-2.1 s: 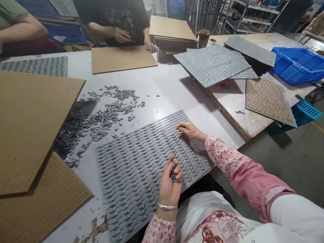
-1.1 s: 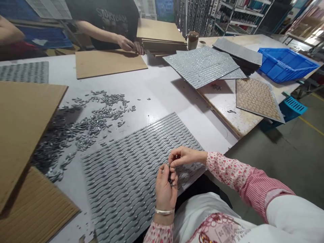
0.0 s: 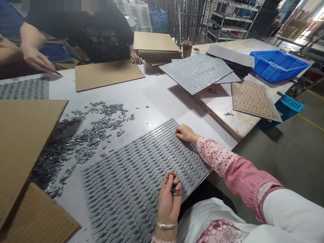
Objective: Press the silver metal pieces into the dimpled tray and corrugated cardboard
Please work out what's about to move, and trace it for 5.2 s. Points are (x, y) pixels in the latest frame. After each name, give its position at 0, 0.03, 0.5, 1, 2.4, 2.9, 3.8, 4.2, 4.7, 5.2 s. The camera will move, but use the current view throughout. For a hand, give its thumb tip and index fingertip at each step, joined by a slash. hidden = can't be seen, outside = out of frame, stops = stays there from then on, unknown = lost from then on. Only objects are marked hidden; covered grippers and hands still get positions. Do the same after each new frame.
handful of silver metal pieces: (174, 190) (174, 190) (174, 188) (172, 186) (177, 189) (175, 189) (173, 183) (172, 184) (174, 188) (176, 186)
small silver metal piece: hidden hidden (171, 171) (181, 131) hidden hidden hidden hidden hidden hidden
right hand: (177, 134)/(176, 135) (177, 134)/(177, 135) (174, 175)/(173, 173) (183, 130)/(184, 129) (178, 134)/(178, 134) (206, 114)/(205, 115) (174, 172)/(172, 171) (179, 134)/(179, 134) (180, 131)/(181, 131) (177, 165)/(177, 165)

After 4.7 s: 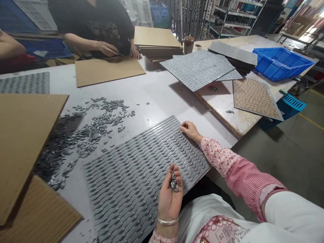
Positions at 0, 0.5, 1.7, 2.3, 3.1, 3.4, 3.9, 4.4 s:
handful of silver metal pieces: (174, 183) (176, 181) (168, 180) (168, 177) (169, 177) (168, 176) (171, 175) (169, 173)
left hand: (171, 175)/(172, 167) (173, 169)/(174, 166) (166, 167)/(165, 164) (165, 164)/(166, 162) (167, 165)/(167, 162) (166, 163)/(166, 162) (170, 166)/(169, 163) (166, 166)/(167, 160)
right hand: (181, 127)/(181, 128) (178, 160)/(178, 161) (165, 138)/(165, 140) (165, 164)/(164, 163) (171, 133)/(171, 134) (168, 165)/(167, 162) (176, 129)/(177, 130) (169, 149)/(170, 149)

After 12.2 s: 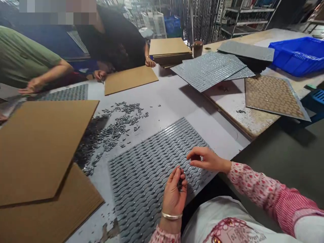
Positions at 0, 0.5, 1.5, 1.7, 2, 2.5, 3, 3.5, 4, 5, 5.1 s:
handful of silver metal pieces: (180, 184) (175, 166) (174, 168) (176, 167) (177, 165) (178, 165) (177, 162) (179, 166) (181, 165) stops
small silver metal piece: hidden hidden hidden (171, 153) (178, 137) (179, 133) hidden hidden hidden hidden hidden
left hand: (179, 170)/(179, 168) (174, 159)/(176, 155) (172, 156)/(172, 156) (174, 155)/(175, 154) (175, 157)/(176, 153) (179, 159)/(177, 154) (174, 154)/(176, 149) (178, 159)/(178, 155) (180, 159)/(180, 155) (180, 155)/(180, 151) (179, 155)/(179, 151)
right hand: (191, 164)/(188, 160) (177, 140)/(176, 141) (172, 139)/(172, 140) (173, 154)/(172, 153) (178, 133)/(178, 135) (179, 133)/(179, 134) (177, 158)/(176, 156) (188, 126)/(188, 127) (187, 125)/(185, 127) (181, 157)/(181, 155) (180, 155)/(181, 155)

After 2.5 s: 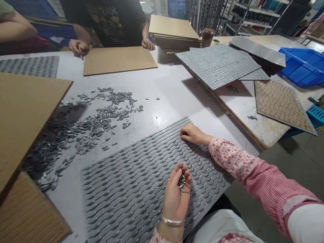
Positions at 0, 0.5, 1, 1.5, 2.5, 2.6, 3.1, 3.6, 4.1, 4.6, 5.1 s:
left hand: (182, 171)/(181, 164) (177, 166)/(180, 158) (181, 172)/(182, 166) (184, 171)/(184, 166) (185, 166)/(185, 161) (183, 167)/(184, 161) (183, 171)/(184, 167) (184, 171)/(185, 167) (181, 166)/(181, 165) (176, 171)/(177, 167) (175, 172)/(174, 167)
right hand: (181, 136)/(181, 137) (183, 172)/(180, 169) (193, 129)/(192, 130) (192, 128)/(188, 129) (187, 171)/(186, 167) (186, 169)/(186, 168) (198, 125)/(198, 125) (194, 129)/(193, 130) (188, 163)/(185, 159) (175, 137)/(172, 138) (172, 138)/(173, 139)

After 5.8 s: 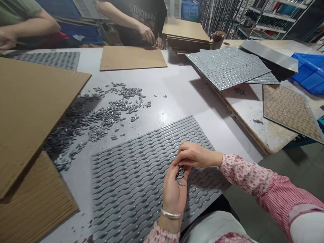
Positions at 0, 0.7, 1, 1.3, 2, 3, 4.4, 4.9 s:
left hand: (178, 165)/(179, 158) (179, 164)/(180, 159) (180, 165)/(181, 160) (181, 165)/(182, 160) (179, 161)/(180, 158) (181, 160)/(182, 154) (184, 160)/(183, 155) (176, 160)/(178, 154)
right hand: (179, 166)/(176, 165) (184, 130)/(183, 132) (185, 128)/(185, 131) (183, 130)/(183, 132) (182, 135)/(182, 135) (189, 128)/(191, 127) (196, 124)/(197, 125) (180, 141)/(178, 142)

